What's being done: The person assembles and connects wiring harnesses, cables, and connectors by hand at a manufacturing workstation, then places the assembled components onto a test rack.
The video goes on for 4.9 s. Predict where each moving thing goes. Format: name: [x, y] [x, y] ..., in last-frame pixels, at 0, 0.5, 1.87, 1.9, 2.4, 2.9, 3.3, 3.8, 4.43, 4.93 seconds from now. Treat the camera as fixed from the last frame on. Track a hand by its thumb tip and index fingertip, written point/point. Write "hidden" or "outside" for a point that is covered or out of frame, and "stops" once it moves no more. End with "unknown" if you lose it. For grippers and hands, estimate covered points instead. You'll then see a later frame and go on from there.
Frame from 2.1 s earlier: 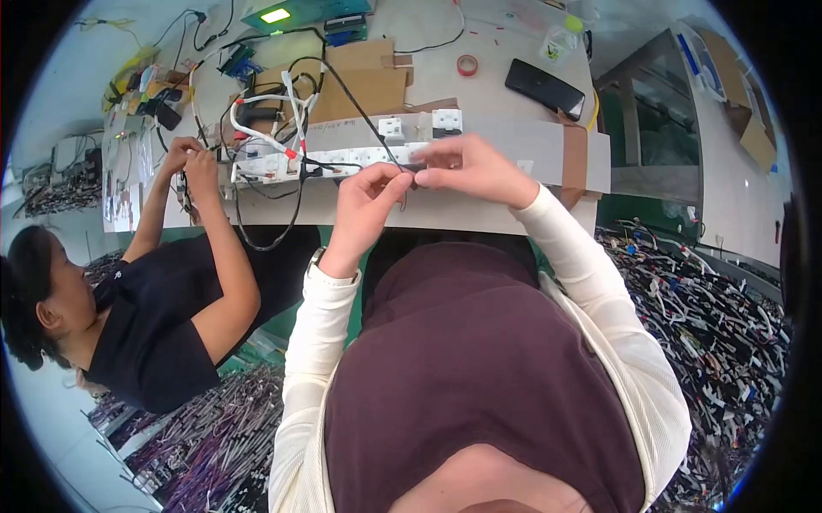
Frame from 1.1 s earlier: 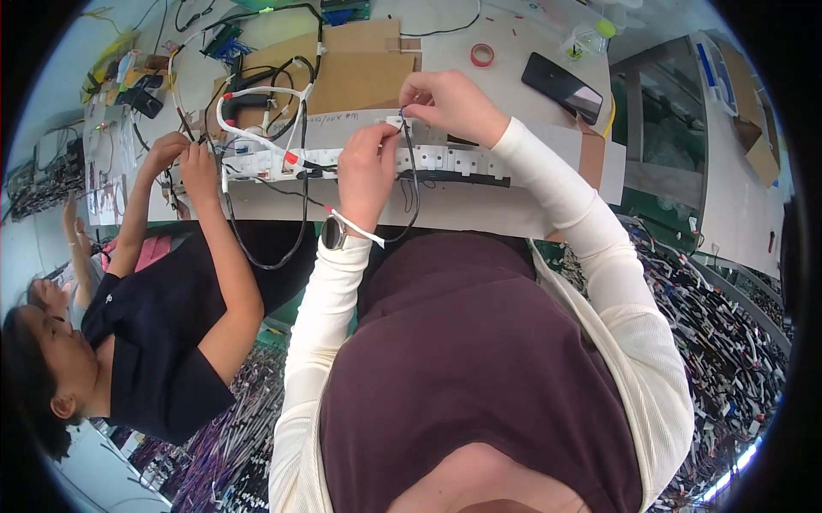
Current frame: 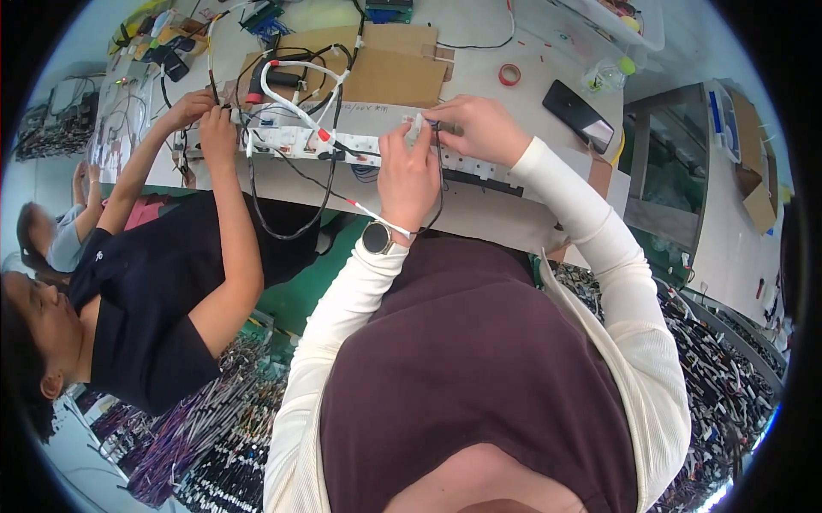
black and white wiring harness: [329, 105] [329, 110] [278, 187] [270, 188] [276, 261] [238, 354] [346, 444] outside outside hidden
left hand: [428, 154]/[428, 125] [317, 210]/[305, 201] [183, 250]/[207, 203] [181, 258]/[203, 216] [196, 296]/[231, 267] [233, 375]/[246, 371] outside/[413, 487] outside unknown
right hand: [446, 136]/[429, 115] [556, 197]/[575, 180] [371, 186]/[366, 170] [373, 176]/[366, 164] [400, 149]/[432, 147] [432, 94]/[426, 91] [446, 460]/[435, 443] outside outside [557, 338]/[561, 336]

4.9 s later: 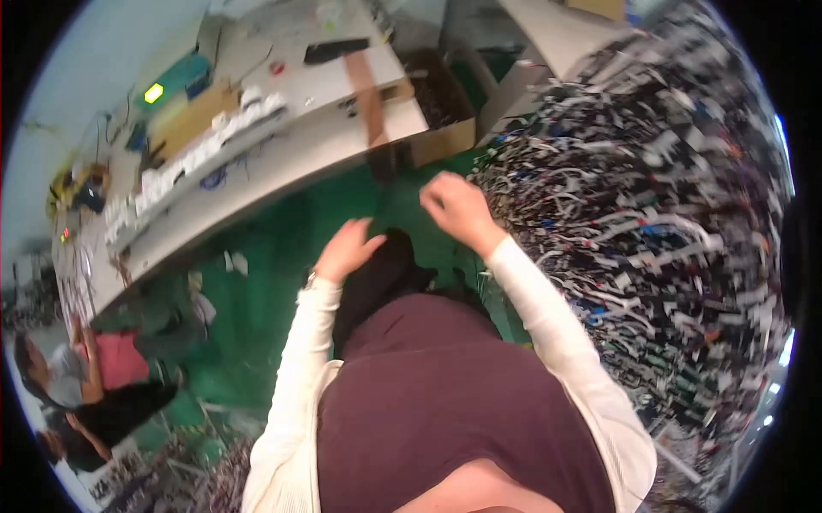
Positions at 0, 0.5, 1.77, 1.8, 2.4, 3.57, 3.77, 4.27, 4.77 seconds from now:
black and white wiring harness: hidden hidden [128, 186] [138, 171] [145, 145] [152, 212] [154, 208] [135, 206] [136, 193]
left hand: [381, 238]/[370, 222] [274, 262]/[268, 261] [202, 320]/[249, 284] [206, 297]/[242, 267] [174, 261]/[178, 249] [146, 315]/[148, 303] [142, 313]/[146, 299] [123, 300]/[131, 283] [144, 241]/[130, 249]
right hand: [424, 196]/[426, 191] [339, 138]/[324, 118] [161, 173]/[151, 219] [161, 165]/[155, 201] [157, 91]/[146, 119] [154, 227]/[147, 225] [158, 220]/[148, 220] [148, 222]/[146, 214] [150, 224]/[148, 204]

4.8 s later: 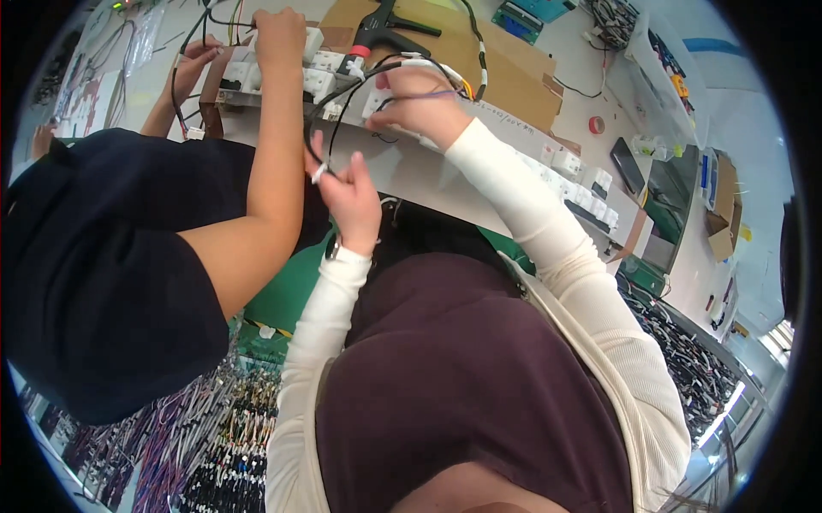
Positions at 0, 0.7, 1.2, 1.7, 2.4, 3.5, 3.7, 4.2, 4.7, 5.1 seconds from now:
black and white wiring harness: [392, 67] [484, 81] [446, 75] [420, 96] [413, 89] [422, 68] [421, 67] [418, 71] [410, 62] [400, 62]
left hand: [356, 153]/[310, 135] [465, 159]/[456, 134] [457, 153]/[457, 148] [420, 177]/[422, 164] [393, 159]/[390, 148] [414, 144]/[402, 129] [415, 147]/[397, 136] [418, 142]/[399, 136] [416, 137]/[399, 131] [418, 129]/[388, 131]
right hand: [371, 127]/[385, 93] [588, 55]/[582, 87] [483, 176]/[481, 150] [426, 174]/[414, 149] [417, 149]/[430, 138] [427, 105]/[435, 90] [424, 111]/[428, 97] [433, 104]/[432, 91] [428, 110]/[424, 101] [427, 97]/[435, 80]

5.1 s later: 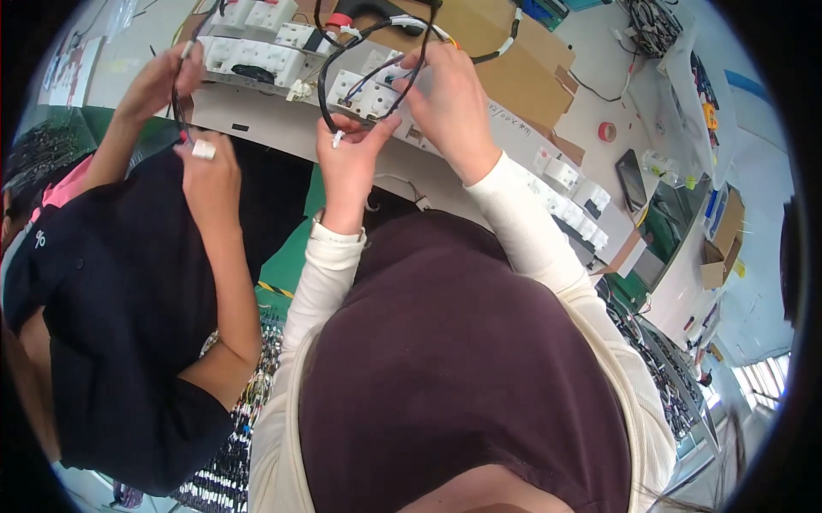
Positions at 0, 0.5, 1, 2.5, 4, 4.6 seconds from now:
black and white wiring harness: [379, 38] [362, 51] [355, 119] [411, 110] [428, 101] [399, 111]
left hand: [391, 118]/[359, 116] [380, 118]/[366, 132] [418, 202]/[411, 162] [379, 218]/[374, 219] [395, 177]/[401, 171] [379, 190]/[391, 183]
right hand: [406, 81]/[418, 63] [412, 99]/[427, 73] [422, 158]/[409, 181] [562, 185]/[582, 178] [453, 156]/[459, 148] [459, 163]/[458, 156]

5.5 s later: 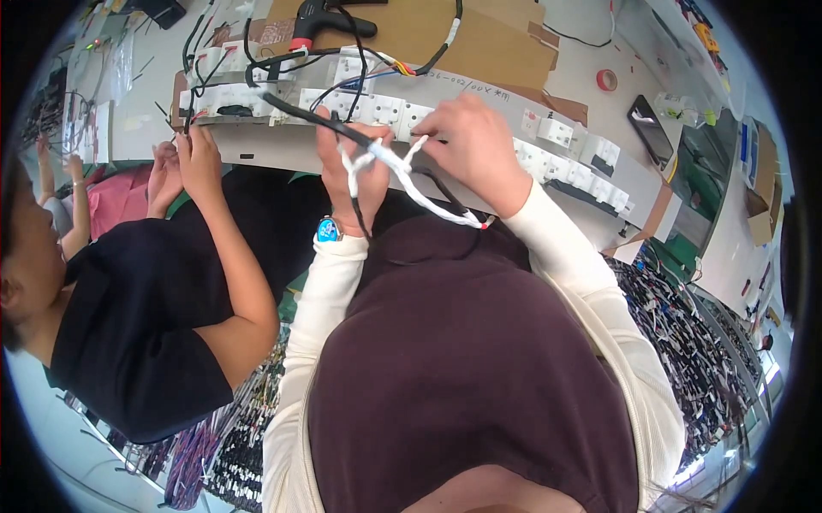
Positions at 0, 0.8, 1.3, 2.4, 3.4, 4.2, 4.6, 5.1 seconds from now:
black and white wiring harness: [347, 132] [332, 172] [417, 94] [393, 95] [403, 94] [372, 136] [387, 88] [386, 89]
left hand: [390, 139]/[324, 101] [378, 156]/[343, 150] [513, 247]/[512, 254] [475, 183]/[482, 173] [485, 271]/[497, 273] [474, 178]/[486, 170] [480, 166]/[476, 163] [484, 162]/[455, 161]
right hand: [429, 144]/[425, 127] [468, 204]/[473, 183] [540, 97]/[514, 120] [518, 188]/[515, 178] [529, 182]/[526, 174] [531, 184]/[523, 175] [528, 189]/[525, 183] [517, 164]/[526, 134]

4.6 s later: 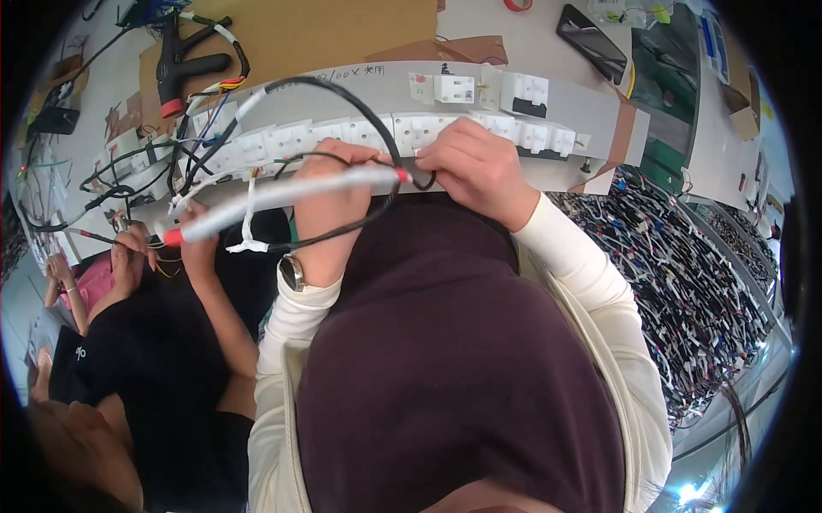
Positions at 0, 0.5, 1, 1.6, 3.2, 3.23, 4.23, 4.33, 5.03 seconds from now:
black and white wiring harness: [244, 128] [241, 132] [243, 136] [293, 150] [286, 168] [284, 171] [285, 176] [286, 172] [274, 161]
left hand: [376, 160]/[371, 158] [380, 153]/[348, 166] [319, 155]/[379, 163] [422, 53]/[484, 76] [443, 129]/[463, 116] [443, 131]/[462, 119] [457, 122]/[446, 138] [456, 120]/[445, 134] [448, 105]/[451, 109]
right hand: [442, 165]/[431, 163] [421, 141]/[416, 106] [434, 250]/[436, 252] [486, 163]/[476, 163] [482, 94]/[481, 85] [480, 93]/[479, 86] [474, 103]/[466, 91] [476, 102]/[465, 88] [478, 106]/[455, 85]

